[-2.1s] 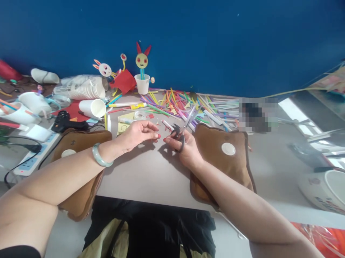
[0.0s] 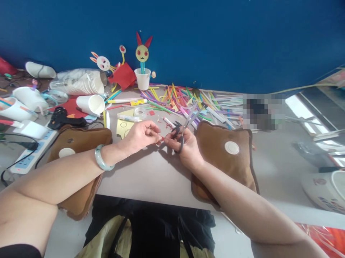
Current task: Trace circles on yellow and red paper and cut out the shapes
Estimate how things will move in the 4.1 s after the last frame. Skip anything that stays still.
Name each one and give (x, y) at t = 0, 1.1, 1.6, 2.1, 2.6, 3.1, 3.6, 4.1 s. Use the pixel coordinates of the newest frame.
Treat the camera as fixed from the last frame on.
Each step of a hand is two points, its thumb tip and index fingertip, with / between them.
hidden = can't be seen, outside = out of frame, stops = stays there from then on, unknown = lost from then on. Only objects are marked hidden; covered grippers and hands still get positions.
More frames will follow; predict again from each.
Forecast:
left hand: (164, 139)/(158, 133) (166, 140)/(162, 140) (164, 141)/(162, 140) (160, 134)/(159, 135) (161, 136)/(159, 134) (162, 134)/(160, 134) (163, 139)/(159, 136) (166, 138)/(163, 138)

